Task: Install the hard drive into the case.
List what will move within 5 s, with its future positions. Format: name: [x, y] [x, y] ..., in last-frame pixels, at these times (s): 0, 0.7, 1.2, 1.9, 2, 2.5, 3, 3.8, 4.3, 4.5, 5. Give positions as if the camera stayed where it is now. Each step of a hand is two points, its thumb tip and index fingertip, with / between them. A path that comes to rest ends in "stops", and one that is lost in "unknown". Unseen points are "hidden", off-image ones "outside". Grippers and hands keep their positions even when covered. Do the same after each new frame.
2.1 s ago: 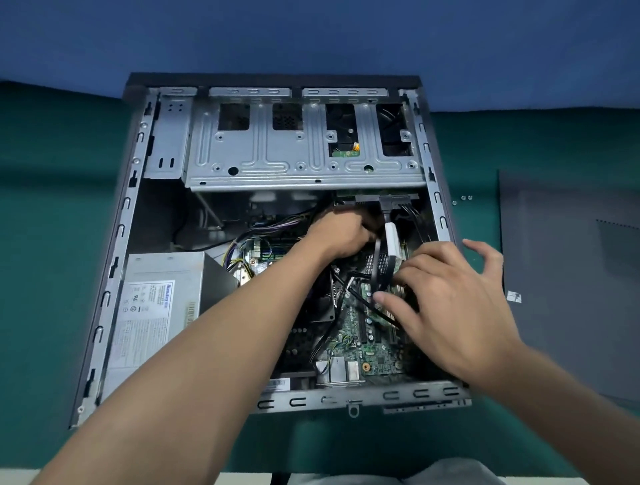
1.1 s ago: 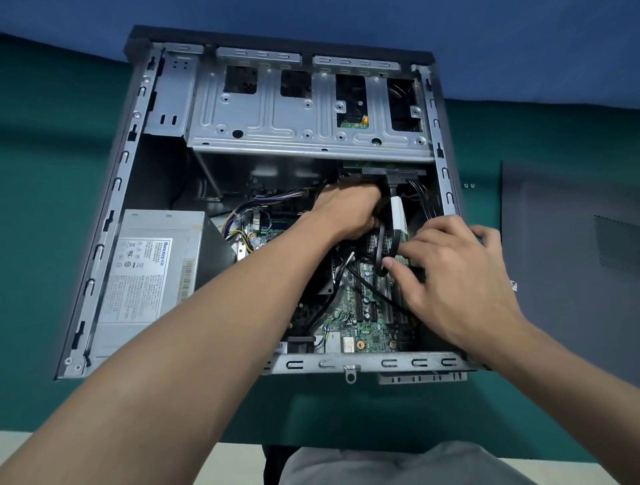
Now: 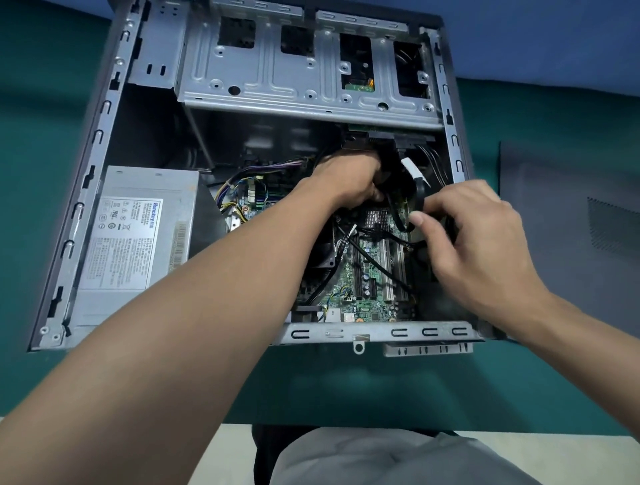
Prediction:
black SATA data cable with white tag: [418, 190] [432, 140] [425, 145] [427, 146] [429, 144] [429, 144] [423, 151] [412, 175] stops
left hand: [380, 193]/[379, 182] [379, 198]/[370, 193] [375, 194]/[371, 195] [382, 188]/[382, 178] [377, 179]/[384, 175] [378, 188]/[367, 175] [381, 198]/[372, 186] [382, 194]/[379, 195] stops
right hand: [415, 213]/[419, 218] [433, 152]/[437, 158] [424, 154]/[429, 161] [423, 156]/[427, 164] [424, 156]/[428, 163] [425, 156]/[430, 162] [418, 164]/[425, 170] [411, 187]/[421, 197] stops

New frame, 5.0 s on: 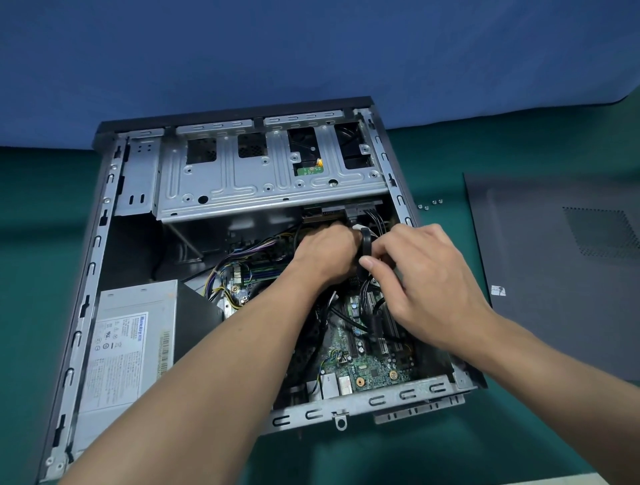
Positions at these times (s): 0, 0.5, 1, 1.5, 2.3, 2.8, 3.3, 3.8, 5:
black SATA data cable with white tag: [366, 243] [364, 247] [361, 255] [363, 264] [360, 248] [337, 241] [355, 255] hidden [362, 252]
black drive power cable with connector: hidden hidden hidden hidden [333, 184] [281, 186] [151, 175] [211, 180] [225, 251]
left hand: [355, 256]/[350, 256] [350, 249]/[352, 255] [346, 253]/[344, 257] [331, 317]/[338, 275] [329, 226]/[333, 253] [261, 223]/[288, 215] [221, 231]/[242, 209] [259, 250]/[282, 225] [232, 305]/[247, 276]
right hand: [367, 256]/[381, 260] [367, 257]/[380, 264] [364, 262]/[379, 269] [394, 322]/[384, 292] [367, 238]/[370, 196] [305, 242]/[288, 267] [346, 261]/[321, 303] [252, 168]/[243, 154] [226, 237]/[227, 244]

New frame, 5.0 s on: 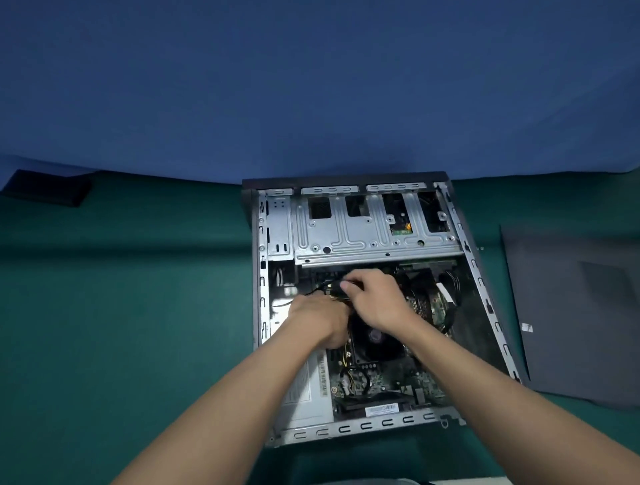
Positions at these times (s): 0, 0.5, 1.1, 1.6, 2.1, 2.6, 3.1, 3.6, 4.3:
black drive power cable with connector: [335, 287] [354, 295] [358, 291] [359, 295] [362, 295] [362, 297] [359, 293] hidden hidden
left hand: [340, 329]/[342, 305] [354, 298]/[349, 295] [357, 296]/[351, 284] [354, 296]/[349, 290] [356, 295]/[351, 287] [355, 296]/[350, 287] [357, 293]/[356, 287] [421, 267]/[420, 253] [458, 255]/[446, 235]
right hand: [344, 279]/[339, 283] [370, 284]/[375, 292] [366, 278]/[377, 281] [366, 276]/[369, 270] [367, 271]/[365, 261] [366, 274]/[362, 266] [371, 298]/[365, 285] [433, 286]/[430, 271] [495, 257]/[484, 253]

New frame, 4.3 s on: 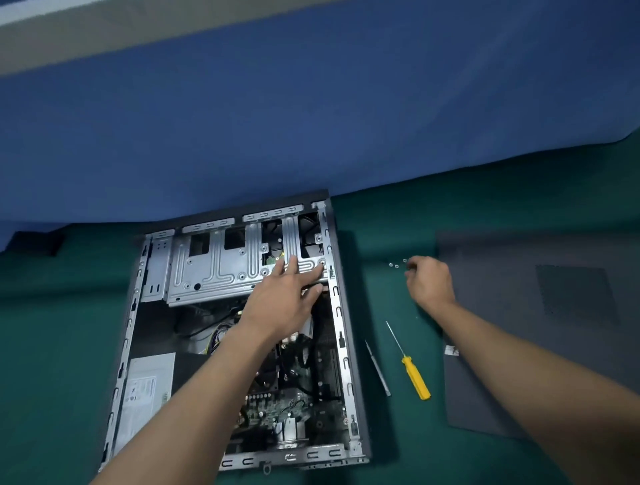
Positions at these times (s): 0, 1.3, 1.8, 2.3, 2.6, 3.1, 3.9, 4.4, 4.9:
small silver screw: [397, 266] [379, 275] [301, 238] [276, 238] [268, 240] [262, 243] stops
left hand: [320, 282]/[320, 259] [317, 284]/[319, 259] [254, 276]/[253, 298] [288, 266]/[294, 277] [288, 272]/[294, 276] [287, 269]/[298, 273] [292, 272]/[297, 273] [290, 272]/[290, 274] [289, 271]/[298, 272]
right hand: [413, 271]/[406, 266] [382, 271]/[383, 276] [300, 239]/[304, 242] [279, 235]/[274, 233] [270, 238]/[266, 237] [264, 241]/[259, 242] stops

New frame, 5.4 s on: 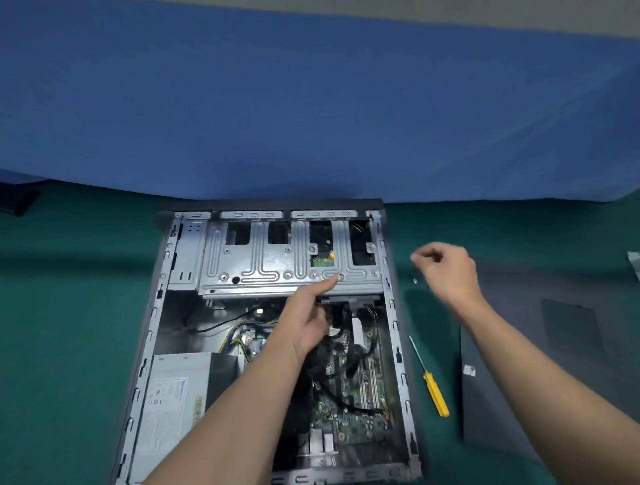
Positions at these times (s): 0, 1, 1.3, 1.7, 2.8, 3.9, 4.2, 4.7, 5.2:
yellow-handled screwdriver: [432, 384] [409, 217] [348, 207] [331, 207] [312, 216] [314, 219] stops
right hand: [413, 257]/[409, 258] [392, 220]/[402, 216] [340, 212]/[340, 212] [323, 212]/[324, 213] [291, 190]/[321, 204] [306, 196]/[326, 205] [300, 192]/[331, 206] [317, 208]/[321, 198] [320, 201]/[334, 206]

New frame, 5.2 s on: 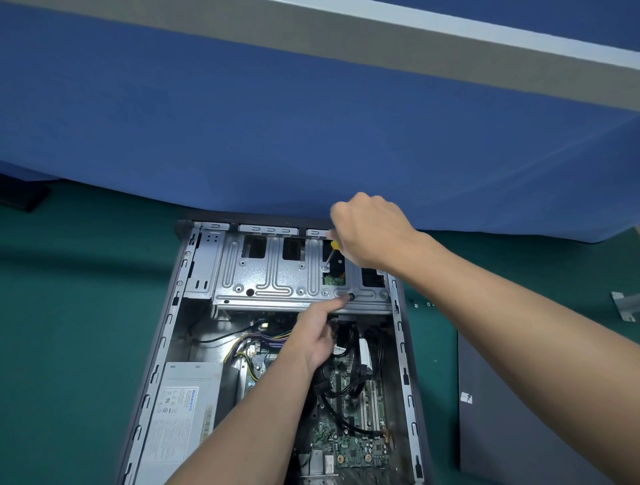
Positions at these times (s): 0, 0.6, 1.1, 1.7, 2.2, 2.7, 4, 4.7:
yellow-handled screwdriver: [336, 242] [334, 242] [334, 240] [334, 241] [467, 269] [428, 374] stops
small silver screw: [416, 305] [416, 305] [416, 305] [416, 305] [416, 305] [416, 305] [416, 303] [396, 275]
left hand: [354, 295]/[341, 297] [354, 296]/[343, 297] [355, 296]/[342, 297] [353, 293]/[341, 294] [351, 295]/[344, 294] [352, 298]/[345, 292] [354, 298]/[344, 296] [357, 302]/[357, 300]
right hand: [340, 222]/[356, 228] [329, 232]/[345, 223] [333, 228]/[339, 229] [339, 233]/[339, 231] [454, 258]/[450, 276] [420, 381]/[422, 378] [421, 306]/[415, 304] [394, 277]/[398, 276]

